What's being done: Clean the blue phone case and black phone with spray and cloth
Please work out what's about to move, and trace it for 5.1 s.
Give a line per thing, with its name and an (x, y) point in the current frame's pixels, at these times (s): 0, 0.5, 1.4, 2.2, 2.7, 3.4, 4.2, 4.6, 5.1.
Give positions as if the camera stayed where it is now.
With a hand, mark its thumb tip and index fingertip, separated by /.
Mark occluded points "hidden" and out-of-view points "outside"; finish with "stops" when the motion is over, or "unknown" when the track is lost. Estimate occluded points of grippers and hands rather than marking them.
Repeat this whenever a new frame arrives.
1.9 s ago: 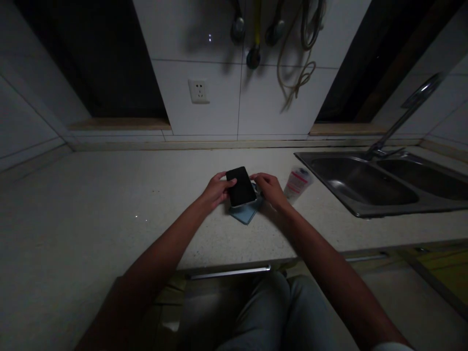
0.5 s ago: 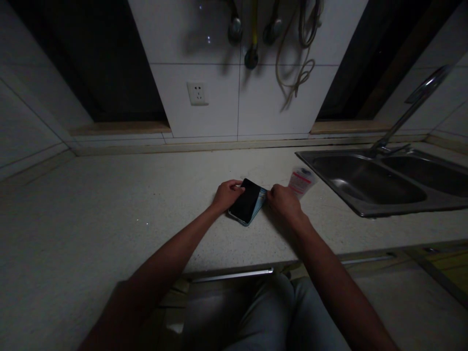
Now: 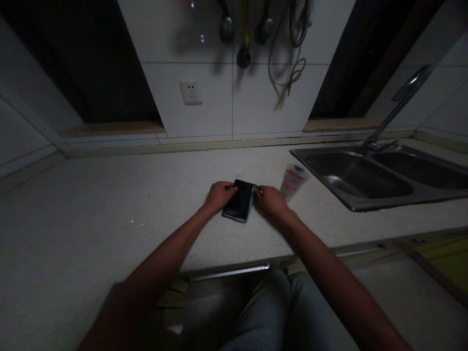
black phone: (239, 199) (240, 202) (244, 208) (240, 203) (243, 202) (242, 196) (238, 190) (239, 190) (239, 199)
blue phone case: (244, 203) (240, 205) (245, 210) (241, 205) (244, 204) (243, 198) (238, 192) (239, 192) (239, 201)
left hand: (237, 189)/(238, 185) (241, 193)/(241, 191) (240, 199)/(230, 197) (237, 190)/(232, 183) (232, 186)/(232, 188) (229, 181)/(228, 183) (223, 177)/(224, 180) (225, 178)/(224, 181) (230, 179)/(228, 186)
right hand: (255, 190)/(258, 194) (251, 190)/(251, 192) (247, 193)/(245, 189) (249, 190)/(250, 181) (249, 188)/(252, 182) (241, 195)/(243, 187) (239, 209)/(245, 190) (240, 208)/(244, 195) (243, 198)/(251, 207)

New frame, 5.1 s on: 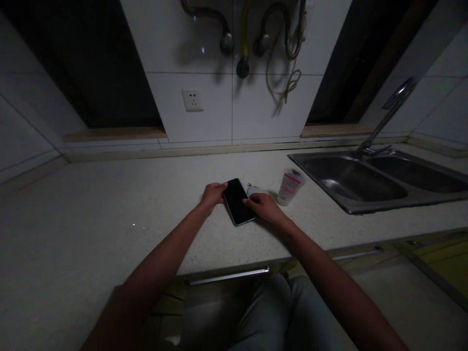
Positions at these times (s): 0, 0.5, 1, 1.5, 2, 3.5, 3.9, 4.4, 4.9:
black phone: (238, 202) (237, 206) (238, 208) (237, 207) (237, 207) (234, 200) (232, 197) stops
blue phone case: (238, 204) (237, 208) (238, 210) (237, 209) (237, 209) (233, 202) (232, 198) stops
left hand: (229, 183)/(228, 189) (227, 187)/(227, 191) (228, 188)/(226, 190) (218, 182)/(220, 183) (218, 190)/(222, 189) (235, 192)/(231, 189) (240, 193)/(235, 188) (229, 186)/(238, 189) (227, 183)/(240, 186)
right hand: (243, 201)/(250, 210) (240, 206)/(249, 212) (241, 208)/(246, 202) (251, 191)/(251, 194) (259, 193)/(257, 196) (243, 198)/(242, 193) (245, 196)/(247, 198) (248, 192)/(247, 196) (251, 186)/(251, 192)

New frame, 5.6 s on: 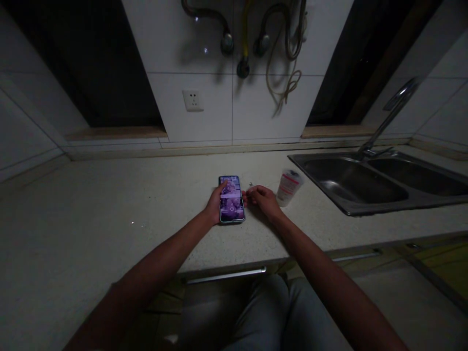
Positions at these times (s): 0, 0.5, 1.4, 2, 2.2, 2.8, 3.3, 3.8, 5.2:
black phone: (231, 199) (230, 198) (227, 192) (226, 192) (227, 192) (227, 191) (227, 191) (226, 190) (231, 186)
blue phone case: (232, 201) (231, 200) (227, 194) (227, 194) (227, 194) (227, 193) (229, 191) (229, 189) (233, 186)
left hand: (228, 182)/(242, 188) (214, 178)/(238, 185) (210, 176)/(235, 180) (221, 176)/(230, 185) (223, 176)/(226, 185) (216, 174)/(226, 183) (209, 179)/(230, 188) (212, 176)/(229, 187) (235, 179)/(225, 177)
right hand: (248, 190)/(249, 193) (247, 190)/(248, 194) (242, 195)/(246, 202) (239, 197)/(241, 205) (238, 203)/(238, 206) (239, 201)/(237, 205) (240, 198)/(237, 209) (240, 195)/(234, 205) (240, 206)/(239, 198)

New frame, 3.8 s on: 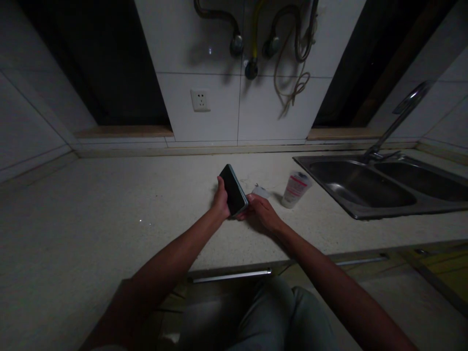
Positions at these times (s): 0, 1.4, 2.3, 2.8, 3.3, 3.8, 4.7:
left hand: (219, 177)/(236, 188) (243, 180)/(231, 177) (248, 206)/(236, 176) (243, 199)/(243, 193) (242, 203)/(246, 197) (239, 204)/(245, 197) (236, 206)/(246, 197)
right hand: (248, 196)/(242, 205) (248, 207)/(247, 199) (246, 211)/(245, 198) (247, 204)/(243, 188) (246, 202)/(242, 197) (243, 205)/(242, 203) (243, 205)/(243, 203)

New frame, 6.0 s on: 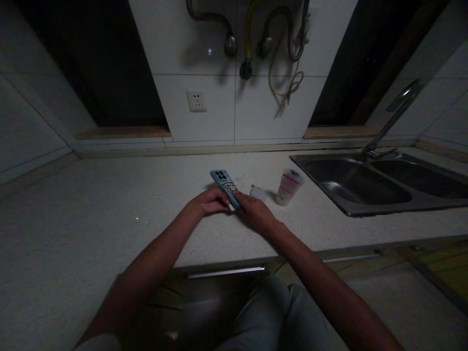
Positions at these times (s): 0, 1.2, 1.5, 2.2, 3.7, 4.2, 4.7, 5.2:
black phone: hidden (215, 186) (208, 189) (208, 190) (204, 197) stops
blue phone case: (227, 188) (251, 184) (247, 188) (237, 197) (233, 203) stops
small gray cloth: (258, 194) (258, 194) (258, 194) (258, 194) (253, 194) (249, 195) (247, 195) (241, 194)
left hand: (226, 204)/(236, 194) (225, 193)/(215, 182) (222, 194)/(205, 181) (220, 192)/(204, 188) (232, 192)/(231, 184) (242, 197)/(246, 189) (244, 191)/(248, 190) (240, 188)/(238, 189)
right hand: (236, 208)/(229, 196) (261, 185)/(270, 172) unknown

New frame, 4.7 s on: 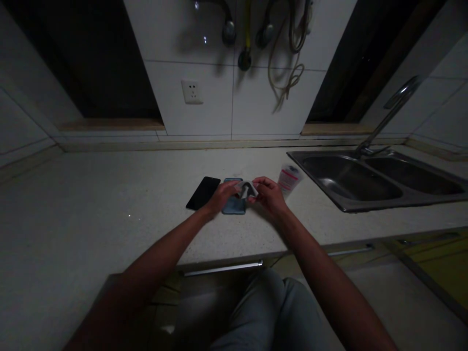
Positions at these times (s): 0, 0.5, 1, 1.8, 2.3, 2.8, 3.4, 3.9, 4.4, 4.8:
small gray cloth: (248, 191) (241, 191) (242, 192) (240, 190) (242, 197) (245, 207) (248, 208) (250, 203) (242, 201) (243, 204)
translucent bottle with pink label: (289, 180) (289, 180) (289, 180) (287, 183) (271, 180) (266, 184) (263, 187) (267, 186) (289, 176) (263, 189)
left hand: (243, 187)/(247, 186) (239, 185)/(236, 185) (243, 187)/(246, 184) (233, 182)/(242, 175) (247, 191)/(250, 187) (256, 192)/(256, 195) (263, 203)/(256, 202) (260, 206)/(259, 205) (242, 189)/(244, 187) (241, 185)/(249, 185)
right hand: (253, 185)/(253, 184) (255, 185)/(255, 184) (251, 187)/(252, 183) (279, 183)/(288, 180) (275, 175)/(270, 175) (269, 182)/(263, 180) (267, 182)/(263, 183) (274, 176)/(269, 179) (290, 172)/(289, 172) (256, 191)/(259, 183)

